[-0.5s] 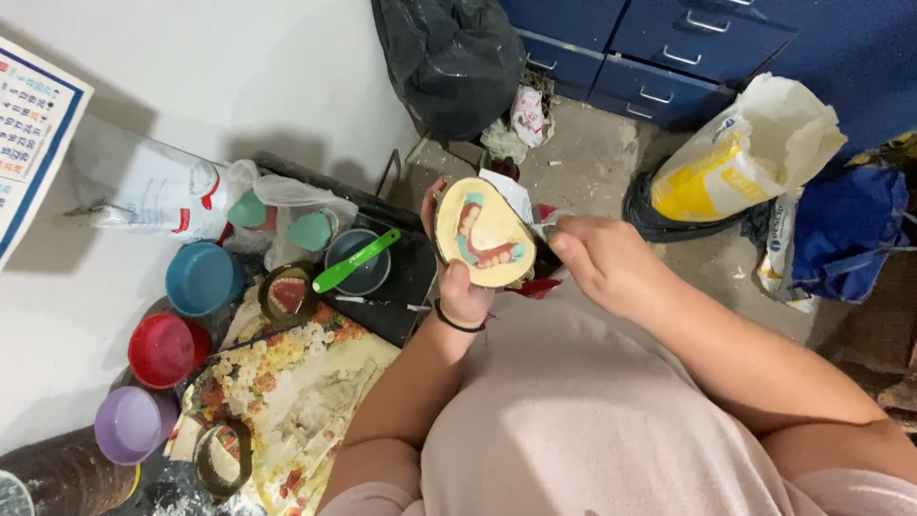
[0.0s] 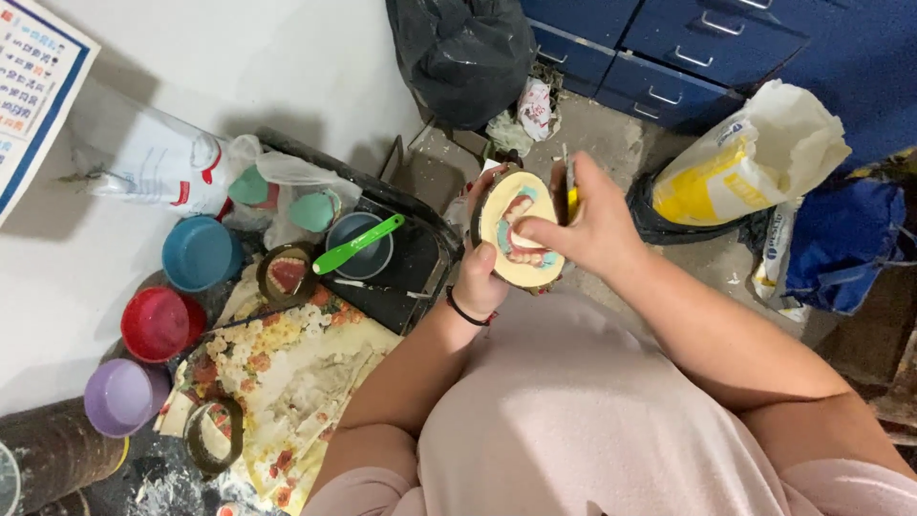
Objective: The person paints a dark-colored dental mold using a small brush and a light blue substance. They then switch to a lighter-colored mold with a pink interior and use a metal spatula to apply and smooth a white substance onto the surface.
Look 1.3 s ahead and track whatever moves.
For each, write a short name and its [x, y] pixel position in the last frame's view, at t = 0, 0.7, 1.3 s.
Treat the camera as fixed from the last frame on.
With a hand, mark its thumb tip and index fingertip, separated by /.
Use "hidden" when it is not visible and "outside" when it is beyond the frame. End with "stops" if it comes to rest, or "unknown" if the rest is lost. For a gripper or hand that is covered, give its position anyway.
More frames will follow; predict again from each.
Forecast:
cream dental mold with pink denture in metal flask: [519, 229] [472, 254] [381, 346]
left hand: [482, 247]/[490, 174] [423, 241]/[462, 214] [332, 351]/[377, 308]
right hand: [519, 225]/[559, 185] [585, 251]/[572, 223] [552, 248]/[521, 224]

